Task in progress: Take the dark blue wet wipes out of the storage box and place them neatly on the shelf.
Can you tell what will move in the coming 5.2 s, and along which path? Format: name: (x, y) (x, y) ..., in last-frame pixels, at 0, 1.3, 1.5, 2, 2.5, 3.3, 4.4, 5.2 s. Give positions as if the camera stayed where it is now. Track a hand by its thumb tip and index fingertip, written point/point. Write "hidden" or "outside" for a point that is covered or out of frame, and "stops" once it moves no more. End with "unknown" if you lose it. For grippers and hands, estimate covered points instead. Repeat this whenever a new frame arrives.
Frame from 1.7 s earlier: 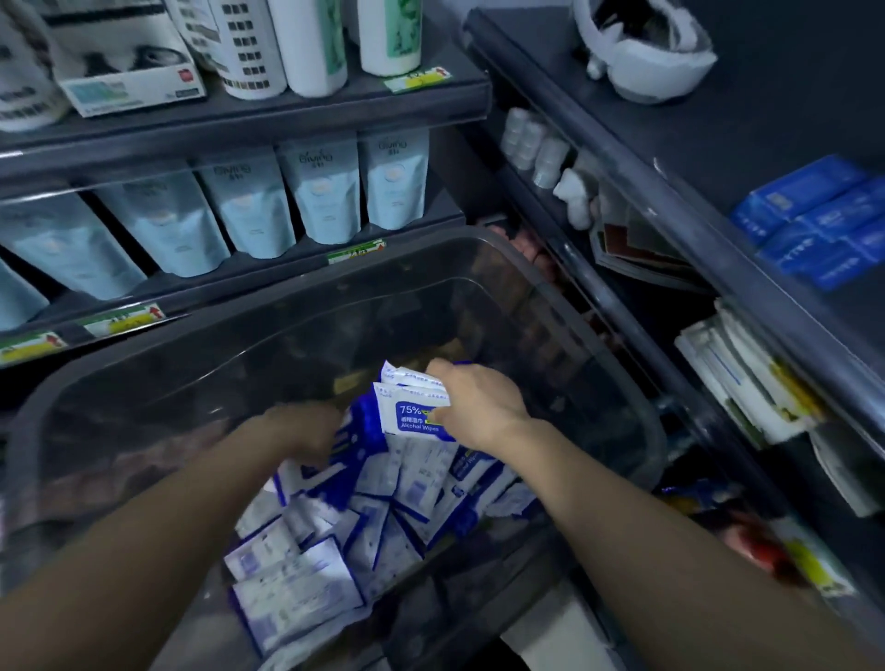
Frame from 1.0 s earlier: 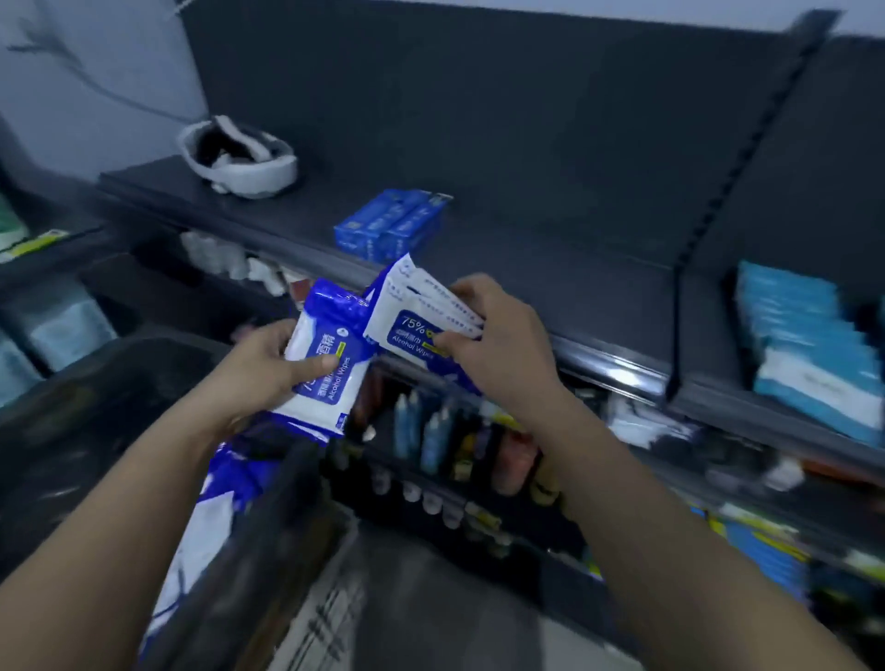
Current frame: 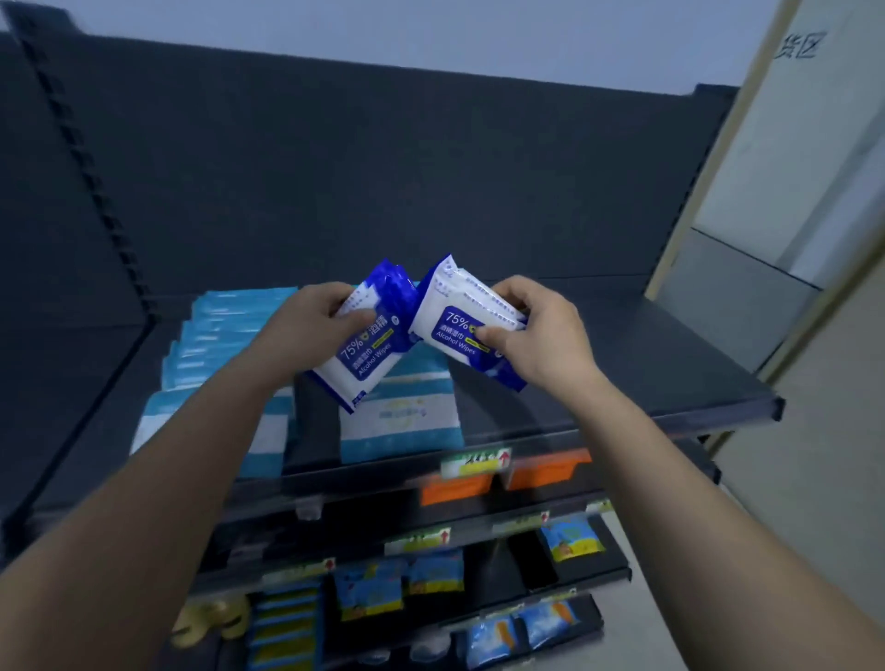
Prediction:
bunch of blue and white wet wipe packs: (467, 324) (510, 327) (503, 330) (503, 338) (511, 327) stops
bunch of blue and white wet wipe packs: (371, 336) (488, 292) (480, 288) (484, 291) stops
left hand: (372, 312)/(365, 320) (482, 274)/(467, 283) (513, 315)/(479, 289) (499, 325)/(470, 295) (321, 342)/(304, 328) unknown
right hand: (478, 330)/(484, 310) (518, 317)/(500, 292) (512, 316)/(512, 284) (506, 323)/(516, 280) (390, 332)/(374, 298) unknown

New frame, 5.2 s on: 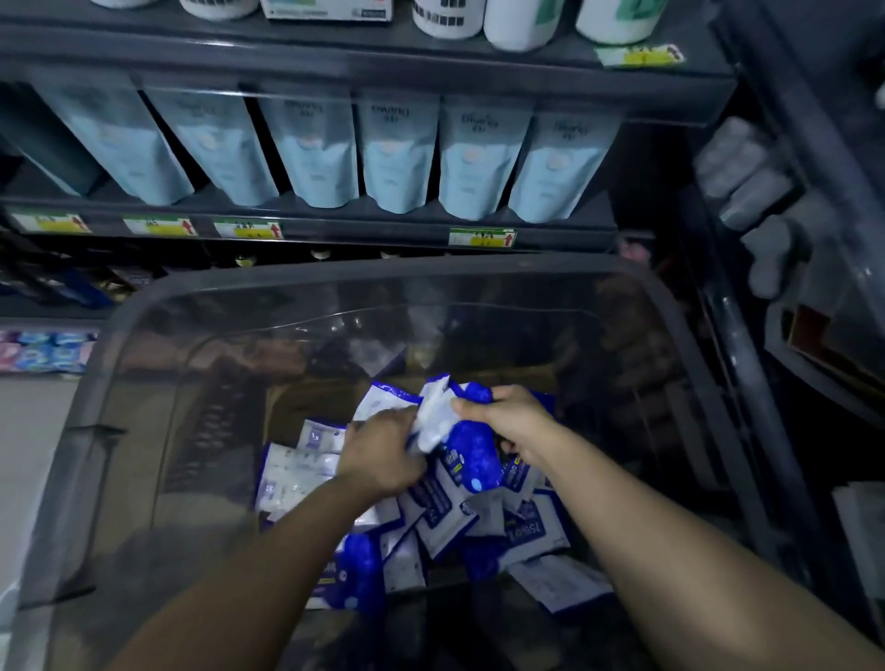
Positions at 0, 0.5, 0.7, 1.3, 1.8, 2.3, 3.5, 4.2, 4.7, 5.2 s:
bunch of blue and white wet wipe packs: (463, 436) (473, 446) (478, 454) (482, 457) (482, 415) (548, 416) hidden hidden hidden hidden
bunch of blue and white wet wipe packs: (387, 410) (370, 428) (391, 431) (395, 423) (370, 403) (422, 395) hidden hidden hidden hidden
left hand: (423, 451)/(418, 422) (351, 426)/(363, 425) (377, 432)/(367, 431) (388, 447)/(381, 419) (354, 432)/(364, 401) (415, 415)/(438, 386) unknown
right hand: (450, 404)/(463, 412) (505, 429)/(488, 411) (503, 445)/(500, 425) (480, 483)/(484, 452) (481, 442)/(471, 418) (542, 425)/(536, 385) unknown

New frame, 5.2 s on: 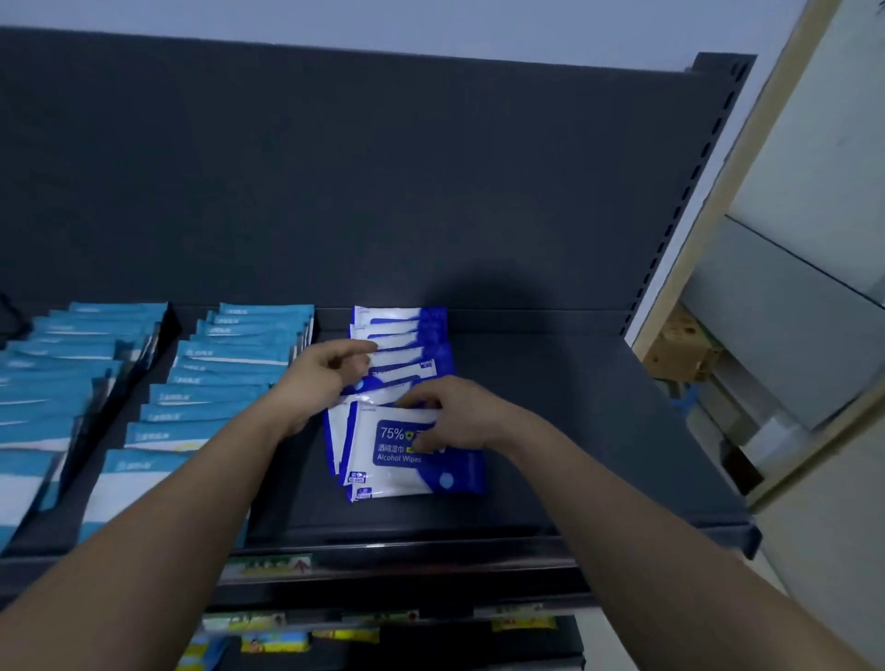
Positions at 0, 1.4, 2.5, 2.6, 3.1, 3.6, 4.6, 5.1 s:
bunch of blue and white wet wipe packs: (412, 451) (407, 442) (390, 479) (390, 474) (391, 476) (403, 453) (396, 473) (396, 473)
bunch of blue and white wet wipe packs: (380, 392) (400, 391) (372, 372) (377, 424) (391, 416) (401, 396) (386, 410) (386, 410)
left hand: (367, 367)/(379, 350) (402, 457)/(377, 380) (312, 401)/(319, 369) (295, 392)/(294, 363) (372, 483)/(368, 403) (388, 459)/(366, 365) (319, 481)/(325, 413) outside
right hand: (410, 446)/(397, 402) (435, 383)/(446, 379) (393, 374)/(399, 367) (394, 441)/(392, 427) (399, 481)/(433, 385) (396, 455)/(426, 375) (375, 437)/(392, 379) outside

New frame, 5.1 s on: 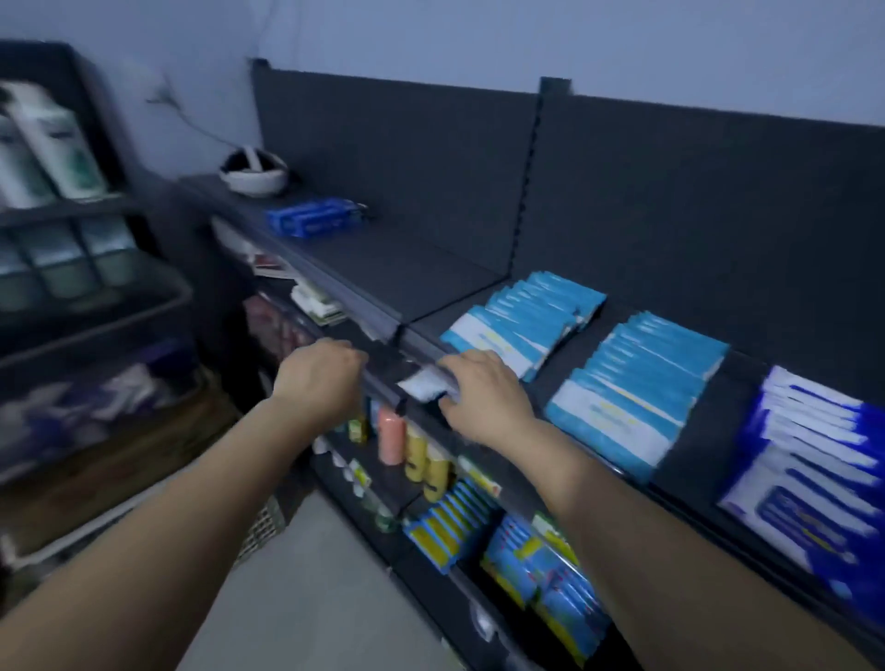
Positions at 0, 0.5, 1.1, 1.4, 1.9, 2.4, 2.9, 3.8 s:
bunch of blue and white wet wipe packs: hidden hidden hidden (105, 325) (134, 346) (98, 366) (101, 342) (72, 352)
bunch of blue and white wet wipe packs: hidden hidden hidden (94, 397) (94, 397) (92, 399) (76, 369) (29, 387)
left hand: (354, 380)/(365, 368) (18, 363)/(29, 352) outside outside (33, 412)/outside (75, 396)/(83, 373) (73, 372)/(67, 375) (40, 373)/(59, 372)
right hand: (440, 398)/(438, 362) (146, 376)/(153, 350) (74, 313)/(76, 303) (103, 334)/(111, 328) (127, 368)/(149, 358) (102, 380)/(106, 367) (109, 338)/(108, 340) (69, 345)/(62, 350)

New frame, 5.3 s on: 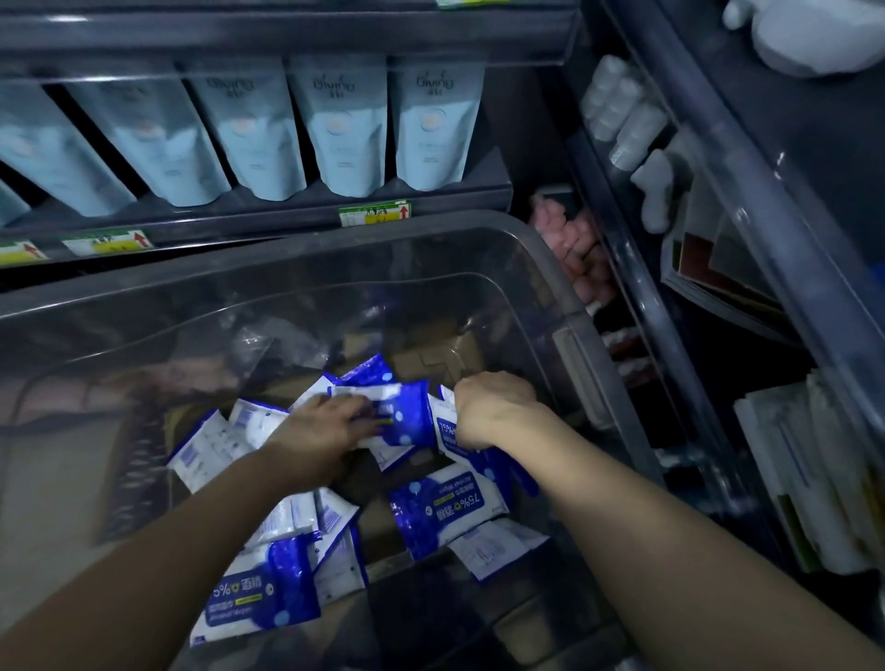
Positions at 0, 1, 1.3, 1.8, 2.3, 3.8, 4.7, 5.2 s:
bunch of blue and white wet wipe packs: (454, 429) (438, 402) (434, 390) (434, 386) outside hidden hidden hidden
bunch of blue and white wet wipe packs: (383, 412) (382, 406) (394, 401) (329, 382) outside hidden hidden hidden
left hand: (354, 453)/(371, 434) (389, 413)/(363, 415) (398, 398)/(388, 395) (329, 357)/(323, 361) (667, 540)/(688, 459) unknown
right hand: (467, 429)/(465, 410) (448, 412)/(457, 384) (445, 412)/(455, 378) (446, 378)/(461, 350) outside unknown

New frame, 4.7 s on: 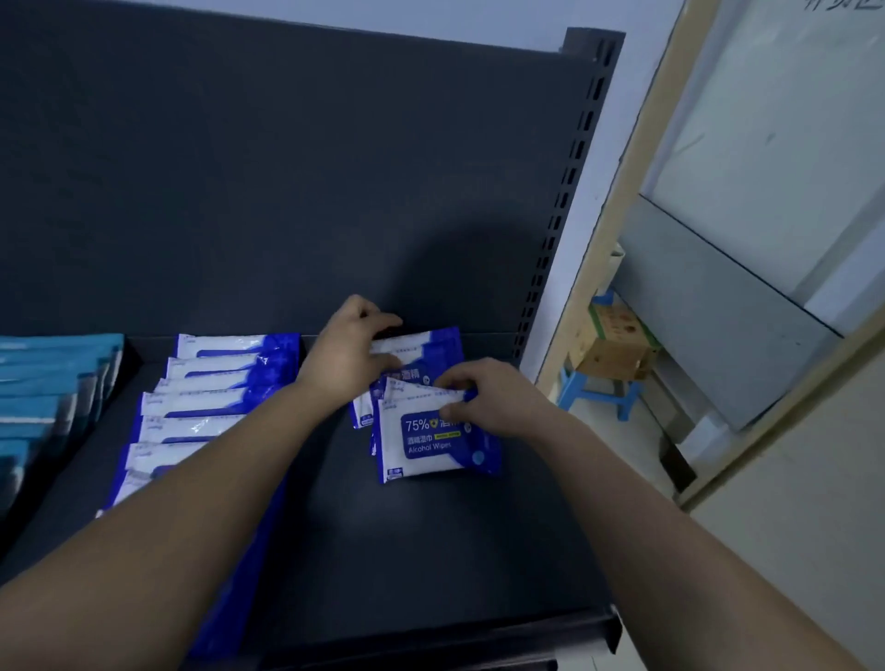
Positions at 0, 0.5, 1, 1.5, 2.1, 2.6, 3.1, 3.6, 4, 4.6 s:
bunch of blue and white wet wipe packs: (433, 432) (417, 419) (412, 430) (423, 443) hidden hidden hidden hidden hidden hidden
bunch of blue and white wet wipe packs: (412, 362) (413, 366) (408, 371) (402, 388) hidden hidden hidden hidden hidden hidden
left hand: (397, 360)/(394, 319) (425, 408)/(362, 346) (393, 404)/(369, 364) outside unknown
right hand: (440, 410)/(433, 380) (416, 391)/(444, 349) (412, 390)/(433, 348) (127, 458)/(130, 403) unknown

